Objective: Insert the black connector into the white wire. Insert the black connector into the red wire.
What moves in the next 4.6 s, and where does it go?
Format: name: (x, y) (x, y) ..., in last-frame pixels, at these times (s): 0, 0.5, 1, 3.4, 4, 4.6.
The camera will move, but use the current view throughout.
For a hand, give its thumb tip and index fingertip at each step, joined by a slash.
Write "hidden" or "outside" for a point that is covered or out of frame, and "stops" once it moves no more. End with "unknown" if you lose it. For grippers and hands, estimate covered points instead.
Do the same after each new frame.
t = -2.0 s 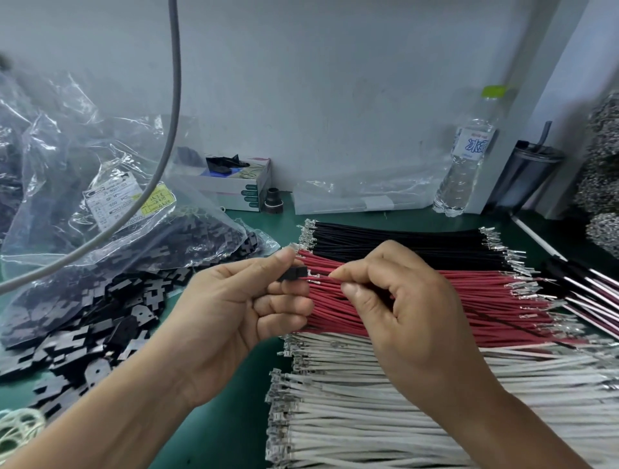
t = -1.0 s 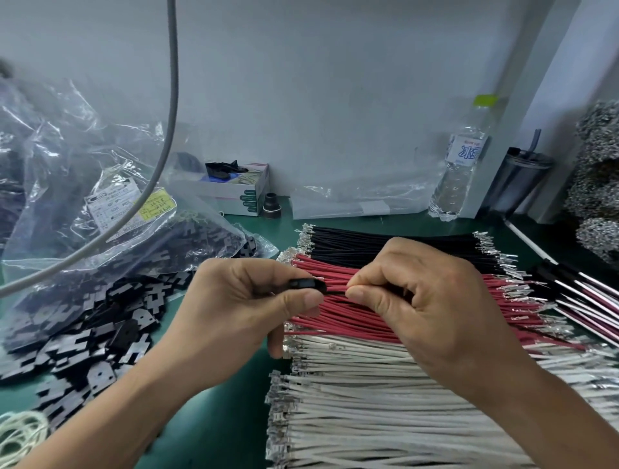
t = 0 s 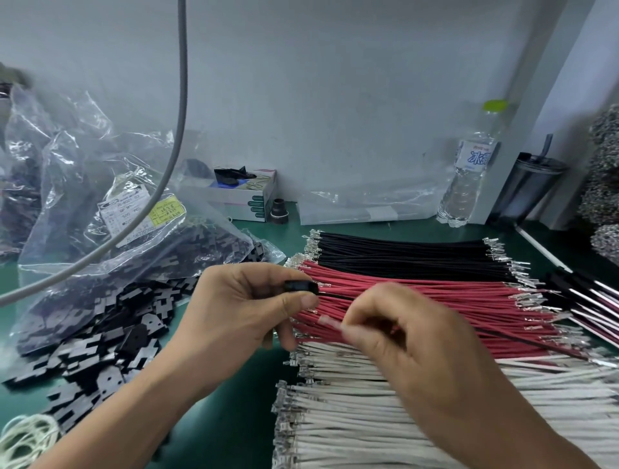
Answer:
black wire: (479, 329) (505, 338) hidden hidden hidden hidden
white wire: (334, 324) (336, 291) (327, 275) hidden hidden hidden
left hand: (313, 299)/(313, 285) (320, 303)/(324, 287) (321, 294)/(323, 276) unknown
right hand: (339, 324)/(348, 329) (348, 285)/(348, 294) (331, 273)/(330, 281) unknown

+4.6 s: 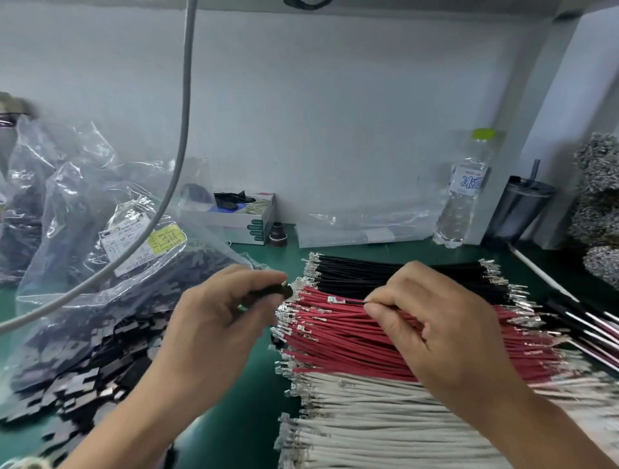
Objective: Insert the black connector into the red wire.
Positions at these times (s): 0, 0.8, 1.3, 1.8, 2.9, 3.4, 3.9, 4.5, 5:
black connector: (272, 292) (316, 327) (317, 329) (289, 293) (307, 307) (307, 314) (319, 335) (320, 327) (320, 323)
black wire: (360, 303) (358, 322) (343, 327) (415, 285) (337, 296) (377, 291) (354, 325) hidden hidden
red wire: hidden hidden hidden hidden (359, 299) (352, 316) (352, 333) (350, 327) (350, 326)
left hand: (276, 302)/(285, 281) (324, 345)/(329, 322) (326, 340)/(327, 318) (293, 302)/(294, 290) (301, 315)/(311, 303) (307, 316)/(312, 306) (319, 339)/(319, 328) (330, 347)/(339, 332) (332, 331)/(322, 351)
right hand: (374, 300)/(368, 306) (369, 319)/(365, 319) (346, 323)/(346, 323) (334, 331)/(331, 318) (363, 315)/(350, 293) (367, 315)/(352, 320) (366, 325)/(371, 346) (364, 318)/(358, 341) (365, 315)/(367, 326)

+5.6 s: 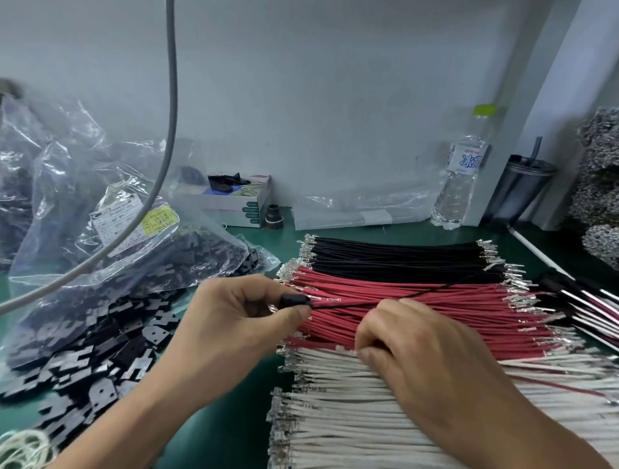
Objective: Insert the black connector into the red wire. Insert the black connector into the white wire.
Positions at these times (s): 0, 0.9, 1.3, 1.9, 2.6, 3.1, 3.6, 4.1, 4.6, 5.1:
black connector: (295, 302) (301, 289) (302, 283) (329, 307) (315, 297) (321, 309) (316, 305) (292, 244) hidden hidden
black wire: (426, 291) (427, 287) hidden hidden hidden hidden (346, 315) (360, 255) hidden hidden
red wire: (363, 311) hidden hidden hidden hidden hidden hidden (365, 252) hidden hidden
white wire: hidden (480, 214) (328, 292) (523, 343) (523, 343) (506, 357) (516, 356) (386, 255) hidden hidden
left hand: (308, 310)/(307, 301) (312, 306)/(314, 289) (310, 301)/(316, 287) (345, 338)/(339, 316) (340, 328)/(327, 302) (337, 333)/(333, 311) (334, 330)/(328, 309) (279, 271)/(287, 246) (209, 304)/(210, 291) (231, 288)/(231, 278)
right hand: (352, 343)/(363, 348) (438, 145)/(440, 135) (340, 290)/(335, 292) (350, 294)/(344, 300) (361, 287)/(354, 300) (347, 301)/(341, 302) (362, 295)/(363, 310) (410, 262)/(398, 259) unknown

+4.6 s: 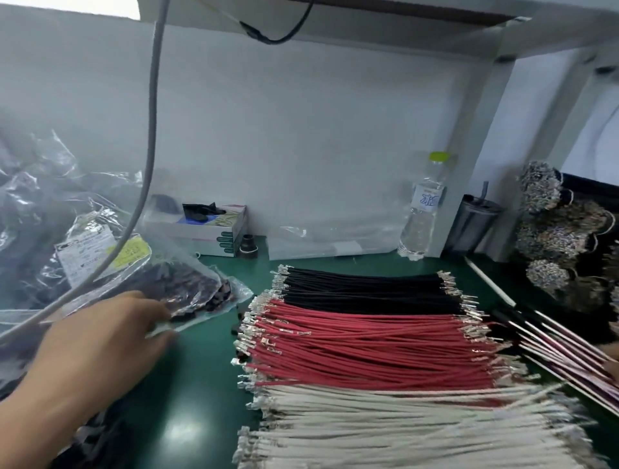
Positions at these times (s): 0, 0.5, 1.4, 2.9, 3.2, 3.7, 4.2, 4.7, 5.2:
black connector: hidden hidden hidden (251, 323) (259, 315) (275, 337) (278, 340) (281, 357) (282, 332)
black wire: hidden hidden (318, 277) (364, 340) (321, 330) (319, 335) (323, 338) (349, 360) (311, 326)
left hand: (172, 338)/(174, 325) (197, 321)/(197, 309) (143, 353)/(124, 348) (256, 362)/(258, 306) (257, 326)/(272, 311) (285, 354)/(287, 328) (290, 365)/(287, 335) (294, 370)/(298, 349) (288, 345)/(290, 327)

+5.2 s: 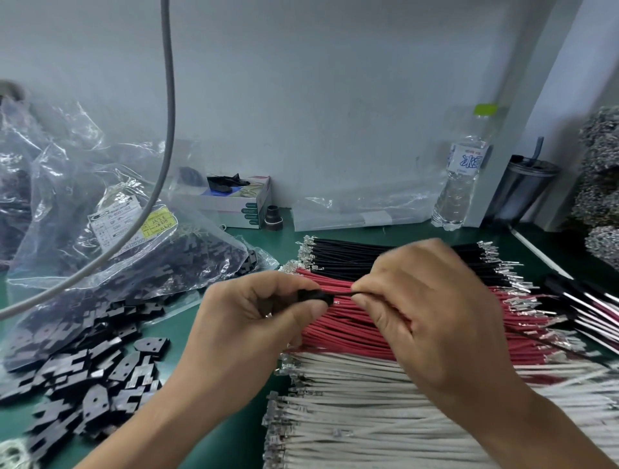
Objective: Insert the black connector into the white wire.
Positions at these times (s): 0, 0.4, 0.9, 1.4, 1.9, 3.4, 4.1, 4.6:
black connector: (314, 298) (287, 280) (312, 288) (316, 296) (311, 310) (291, 295) (303, 305) (308, 311)
black wire: (345, 293) (364, 266) (371, 269) (366, 276) (350, 296) (411, 297) hidden hidden
red wire: hidden (349, 313) (352, 298) (347, 297) (337, 313) hidden (383, 370) (378, 370)
white wire: hidden hidden hidden hidden hidden (322, 364) (414, 325) (400, 316)
left hand: (321, 312)/(322, 293) (291, 288)/(289, 272) (316, 312)/(309, 292) (313, 305)/(315, 296) (313, 307)/(315, 308) (302, 304)/(305, 290) (311, 322)/(317, 298) (317, 331)/(323, 304)
right hand: (365, 283)/(367, 283) (350, 324)/(356, 321) (364, 299)/(360, 295) (362, 293)/(349, 289) (374, 298)/(356, 302) (329, 377)/(335, 372) (349, 321)/(347, 319) (346, 310)/(348, 314)

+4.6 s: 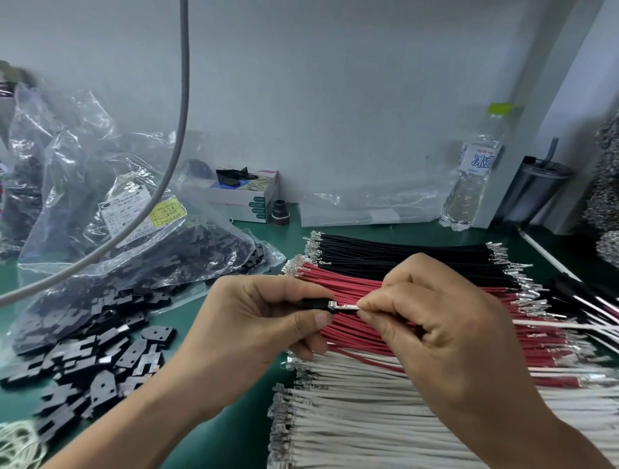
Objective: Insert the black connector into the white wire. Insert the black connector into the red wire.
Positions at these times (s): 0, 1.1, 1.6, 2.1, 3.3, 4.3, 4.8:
black connector: (317, 306) (307, 300) (483, 285) (610, 274) hidden hidden hidden
black connector: hidden hidden hidden hidden (302, 286) (314, 297) (312, 287)
red wire: (387, 366) (370, 359) hidden hidden hidden hidden hidden
white wire: (411, 313) (339, 303) hidden hidden hidden hidden hidden
black wire: hidden hidden hidden hidden (383, 298) (480, 330) (489, 323)
left hand: (326, 325)/(332, 299) (315, 315)/(319, 294) (150, 341)/(161, 322) (246, 275)/(234, 260) (310, 307)/(313, 279) (321, 315)/(322, 287) (317, 302)/(319, 276)

